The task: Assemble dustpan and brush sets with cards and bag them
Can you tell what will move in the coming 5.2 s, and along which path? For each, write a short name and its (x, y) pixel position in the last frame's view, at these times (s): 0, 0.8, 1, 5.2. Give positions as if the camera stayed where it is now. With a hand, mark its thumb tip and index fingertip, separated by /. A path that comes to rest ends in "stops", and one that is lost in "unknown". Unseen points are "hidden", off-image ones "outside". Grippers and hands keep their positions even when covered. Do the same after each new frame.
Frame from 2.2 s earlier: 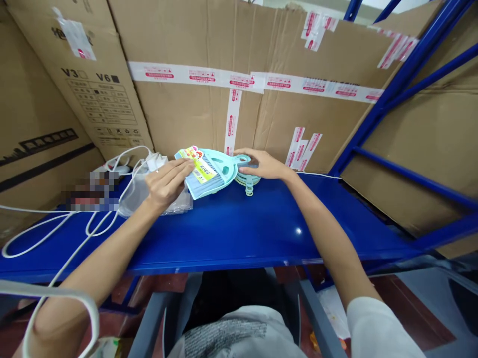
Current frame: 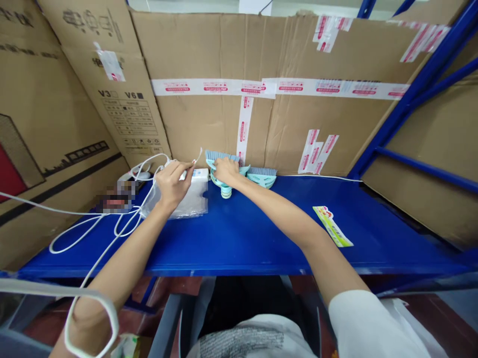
light blue hand brush: (223, 165) (261, 171) (257, 174) (260, 175)
yellow-green label card: (197, 158) (201, 164) (202, 163) (301, 200)
left hand: (193, 166)/(194, 169) (199, 170)/(199, 171) (199, 169)/(200, 171) (239, 228)/(228, 233)
right hand: (214, 172)/(211, 169) (259, 172)/(260, 171) (255, 177)/(254, 174) (299, 214)/(300, 212)

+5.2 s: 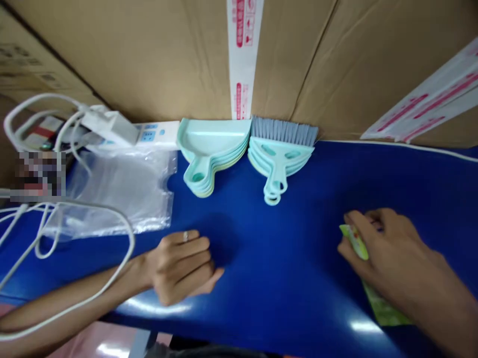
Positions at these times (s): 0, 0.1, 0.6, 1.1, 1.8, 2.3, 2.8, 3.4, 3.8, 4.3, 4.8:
yellow-green label card: (373, 278) outside hidden hidden hidden hidden hidden hidden hidden hidden hidden
left hand: (219, 260)/(198, 269) (218, 263)/(193, 273) (211, 291)/(186, 288) (236, 279)/(228, 264) (196, 194)/(194, 169) (205, 197)/(203, 171) (202, 192)/(208, 171) (203, 191)/(208, 170) (203, 191)/(207, 169) (203, 191)/(208, 169) (267, 237)/(265, 172)
right hand: (336, 235)/(339, 227) (337, 228)/(343, 217) (367, 153)/(357, 154) (359, 165)/(356, 165) (331, 232)/(335, 207) (331, 201)/(336, 174) (284, 223)/(268, 201) (276, 223)/(263, 203) (287, 217)/(270, 199) (276, 224)/(258, 205) (268, 234)/(283, 170)

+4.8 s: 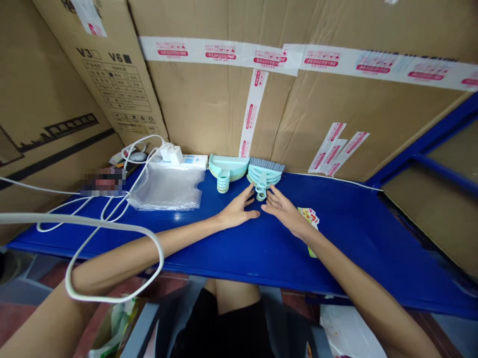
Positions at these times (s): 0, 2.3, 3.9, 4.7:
right hand: (260, 205)/(266, 180) (266, 200)/(268, 176) (262, 204)/(258, 183) (295, 211)/(299, 205)

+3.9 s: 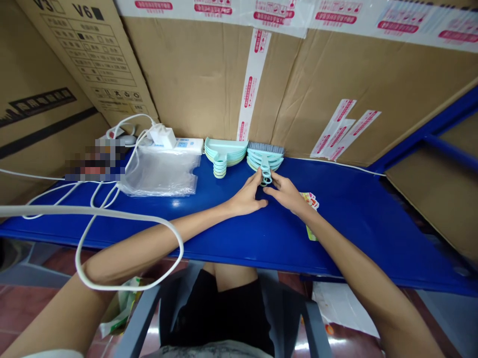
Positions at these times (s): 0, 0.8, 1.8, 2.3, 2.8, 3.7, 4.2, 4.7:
light blue dustpan: (225, 150) (225, 150) (225, 150) (225, 150) (225, 150) (219, 123) (278, 226) (278, 208)
light blue dustpan: hidden hidden hidden hidden hidden (218, 130) (277, 228) (275, 210)
left hand: (266, 204)/(264, 165) (262, 199)/(260, 163) (203, 144)/(201, 142) (216, 177)/(215, 139) (212, 168)/(220, 145) (213, 164)/(215, 163) (267, 284)/(277, 284) (269, 278)/(276, 274)
right hand: (262, 190)/(258, 168) (295, 197)/(300, 191) (297, 177)/(293, 178) (296, 178)/(291, 178) (296, 177)/(291, 177) (299, 175)/(294, 175) (309, 170)/(303, 170) (306, 174)/(303, 174)

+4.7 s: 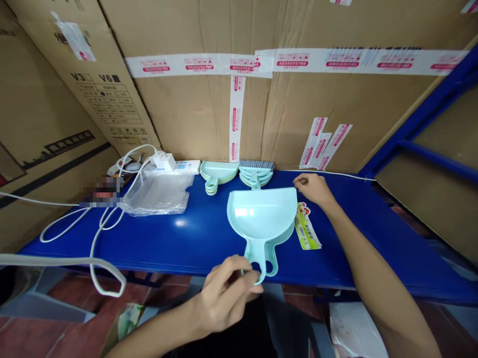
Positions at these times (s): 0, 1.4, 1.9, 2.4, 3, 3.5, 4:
light blue dustpan: (261, 217) (210, 219) stops
left hand: (249, 282)/(256, 278) (188, 193)/(185, 178) (189, 212)/(190, 186) (197, 215)/(202, 199) (223, 218)/(231, 210) (219, 210)/(232, 215) (222, 210)/(234, 212)
right hand: (294, 185)/(292, 185) (264, 216)/(266, 207) (265, 200)/(267, 200) (298, 206)/(295, 206) (266, 211)/(266, 203) stops

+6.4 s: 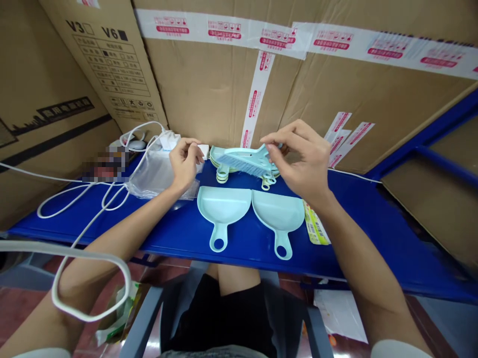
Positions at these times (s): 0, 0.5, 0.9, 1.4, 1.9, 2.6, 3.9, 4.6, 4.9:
light blue hand brush: (249, 161) (224, 176) (239, 187) (236, 191) (211, 207) (226, 206) (224, 201) stops
left hand: (198, 140)/(201, 145) (186, 135)/(191, 142) (216, 161)/(217, 164) (217, 193)/(212, 192) (202, 200)/(207, 198) (211, 194)/(218, 191) (224, 167)/(225, 167) (223, 167)/(225, 169) (229, 179)/(229, 172)
right hand: (270, 143)/(262, 143) (251, 157)/(255, 160) (265, 164)/(263, 165) (251, 166)/(241, 162) (220, 228)/(200, 231) (222, 249)/(217, 251) (215, 230)/(207, 216) (211, 244)/(217, 233) (216, 243)/(217, 239)

